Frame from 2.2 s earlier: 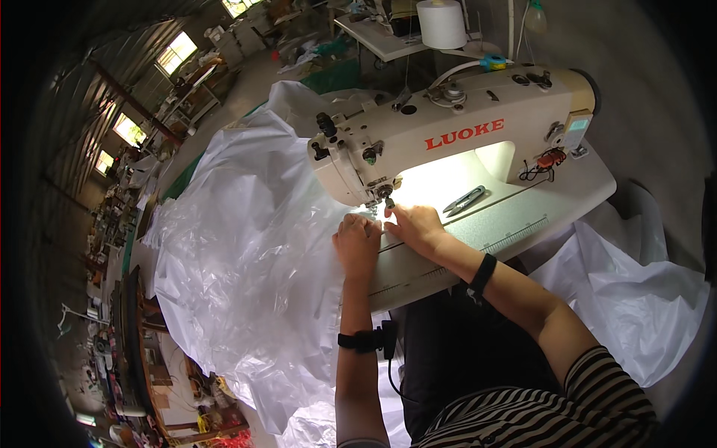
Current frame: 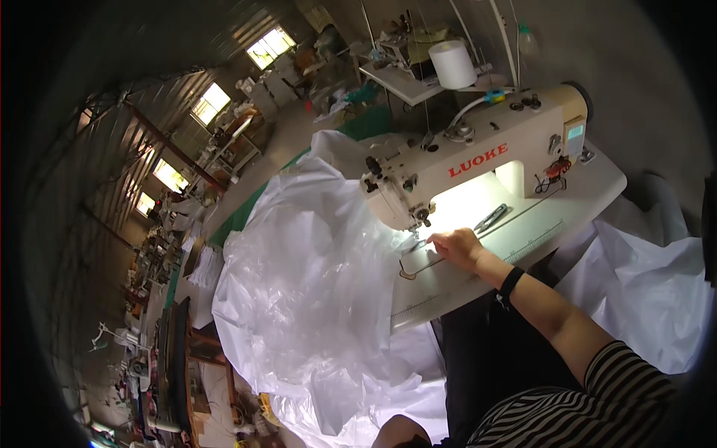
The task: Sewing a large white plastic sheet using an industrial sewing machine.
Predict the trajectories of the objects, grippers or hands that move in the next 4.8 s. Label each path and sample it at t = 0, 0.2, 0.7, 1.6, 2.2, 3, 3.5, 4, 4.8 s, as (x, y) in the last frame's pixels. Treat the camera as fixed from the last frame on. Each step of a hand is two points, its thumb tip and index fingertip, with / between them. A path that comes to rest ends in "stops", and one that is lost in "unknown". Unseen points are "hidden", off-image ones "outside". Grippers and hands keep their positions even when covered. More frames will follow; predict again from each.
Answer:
large white plastic sheet: (311, 274) (311, 281) (310, 320) (346, 335) (359, 335) (356, 337) (356, 334) stops
left hand: (374, 403)/(365, 395) (367, 407)/(357, 400) (295, 326)/(278, 310) (277, 394)/(264, 386) (325, 326)/(308, 309) (486, 368)/(482, 369) (467, 396)/(460, 388) (439, 276)/(428, 258) (449, 335)/(464, 321)
right hand: (438, 244)/(431, 243) (437, 243)/(430, 241) (398, 363)/(402, 358) (487, 376)/(483, 378) (508, 369)/(503, 371) (496, 353)/(490, 343) (493, 336)/(489, 309) (492, 341)/(485, 310) (494, 345)/(479, 321)

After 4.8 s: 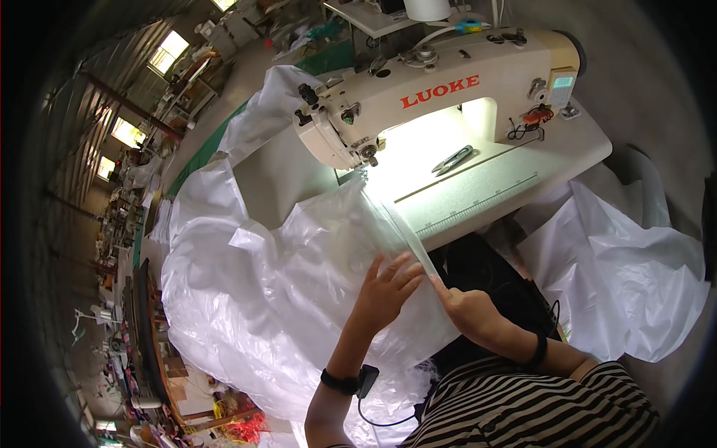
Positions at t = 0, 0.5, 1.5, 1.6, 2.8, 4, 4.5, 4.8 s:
large white plastic sheet: (297, 286) (286, 275) (298, 274) (301, 274) (306, 290) (299, 280) (296, 267) (287, 263)
left hand: (403, 289)/(419, 275) (337, 255)/(326, 234) (272, 292)/(261, 276) (268, 288)/(259, 272) (399, 330)/(390, 326) (396, 265)/(398, 245) (368, 283)/(365, 261) (328, 244)/(319, 222)
right hand: (453, 304)/(437, 276) (412, 270)/(400, 244) (455, 360)/(450, 362) (466, 357)/(466, 361) (455, 318)/(449, 307) (462, 314)/(446, 286) (448, 312)/(434, 287) (407, 270)/(395, 246)

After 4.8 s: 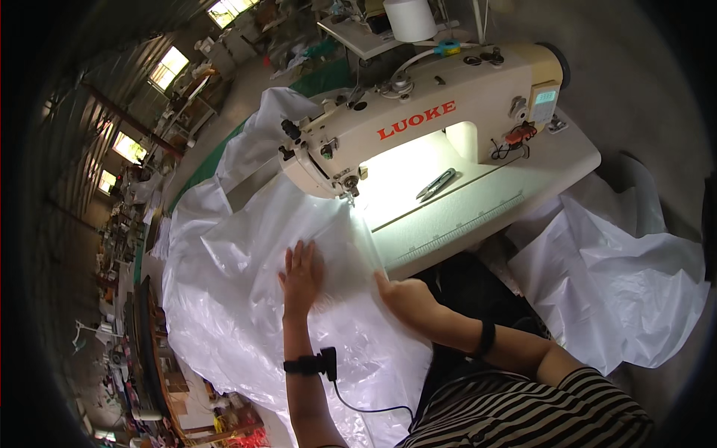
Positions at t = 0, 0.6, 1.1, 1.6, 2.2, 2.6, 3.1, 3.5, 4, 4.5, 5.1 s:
large white plastic sheet: (280, 286) (284, 276) (286, 288) (291, 293) (298, 286) (296, 284) (288, 291) (282, 275) (288, 283) (285, 280) (276, 273)
left hand: (319, 267)/(311, 246) (298, 248)/(286, 230) (286, 302)/(273, 285) (278, 297)/(268, 282) (260, 396)/(245, 391) (304, 399)/(300, 388) (255, 397)/(254, 392) (250, 377)/(252, 371) (262, 410)/(263, 402) (285, 395)/(291, 378) (228, 372)/(229, 371)
right hand: (394, 292)/(382, 269) (395, 257)/(399, 231) (417, 387)/(408, 391) (432, 362)/(428, 363) (440, 316)/(437, 308) (446, 330)/(439, 302) (403, 310)/(392, 281) (391, 271)/(384, 249) (431, 305)/(428, 280) (418, 291)/(413, 257) (404, 286)/(392, 264)

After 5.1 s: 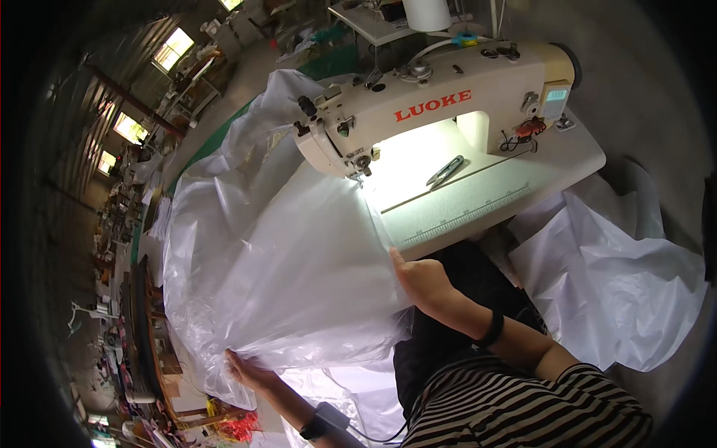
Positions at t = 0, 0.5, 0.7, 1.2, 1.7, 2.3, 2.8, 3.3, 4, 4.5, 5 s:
large white plastic sheet: (280, 252) (266, 233) (266, 235) (267, 244) (267, 244) (261, 243) (260, 243) (259, 241) (264, 243) (266, 241) (269, 235)
left hand: (226, 353)/(227, 352) (241, 303)/(244, 301) (262, 329)/(262, 338) (362, 284)/(347, 253) (365, 237)/(366, 235) (373, 217)/(367, 218) (368, 208)/(363, 209) (371, 232)/(364, 220) (343, 260)/(319, 235) (368, 293)/(353, 267) (248, 294)/(253, 284)
right hand: (408, 270)/(397, 247) (385, 230)/(377, 210) (392, 237)/(386, 220) (407, 248)/(399, 230) (407, 246)/(398, 230) (399, 230)/(406, 212) (401, 239)/(394, 225) (406, 236)/(397, 217) (405, 248)/(403, 224) (389, 235)/(393, 230) (388, 223)/(392, 215)

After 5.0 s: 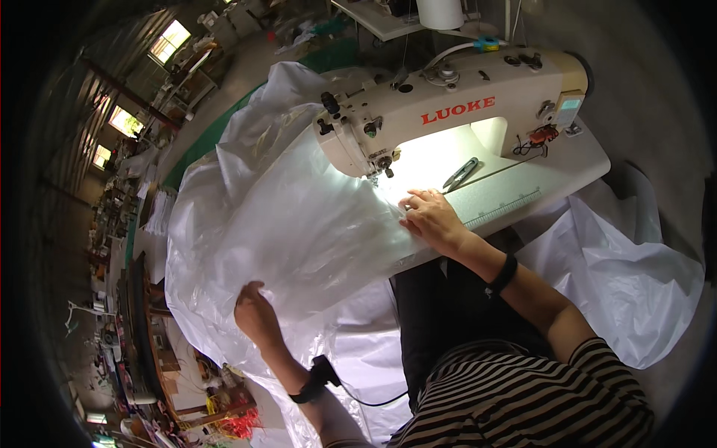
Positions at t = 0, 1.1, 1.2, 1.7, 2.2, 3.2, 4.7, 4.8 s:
large white plastic sheet: (280, 235) (277, 240) (278, 241) (271, 237) (260, 235) (261, 228) stops
left hand: (258, 295)/(262, 285) (408, 251)/(405, 232) (411, 263)/(407, 241) (370, 240)/(380, 227) (369, 230)/(378, 215) (378, 206)/(372, 202) (369, 188)/(364, 188) (368, 187)/(363, 187)
right hand: (403, 223)/(405, 215) (423, 238)/(418, 231) (422, 240)/(417, 233) (397, 231)/(396, 227) (400, 221)/(391, 206) (390, 201)/(395, 202) (397, 193)/(393, 192) (397, 193)/(393, 192)

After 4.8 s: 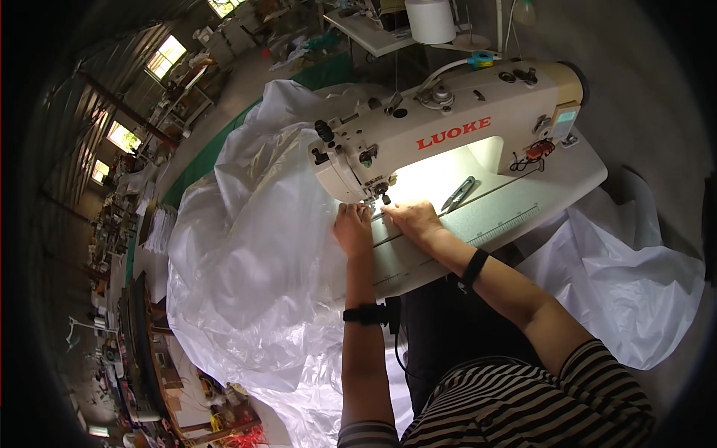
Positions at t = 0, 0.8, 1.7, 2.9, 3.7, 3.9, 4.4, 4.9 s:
large white plastic sheet: (263, 252) (259, 263) (255, 269) (308, 313) (333, 324) (332, 326) (341, 328) (339, 326)
left hand: (366, 209)/(361, 209) (341, 236)/(330, 217) (240, 319)/(212, 296) (250, 432)/(240, 429) (321, 310)/(308, 288) (281, 299)/(269, 282) (341, 317)/(315, 294) (304, 384)/(305, 380)
right hand: (394, 214)/(391, 214) (397, 216)/(389, 210) (328, 338)/(325, 332) (438, 372)/(424, 367) (472, 366)/(465, 366) (472, 370)/(465, 373) (472, 366)/(464, 366) (471, 367)/(468, 373)

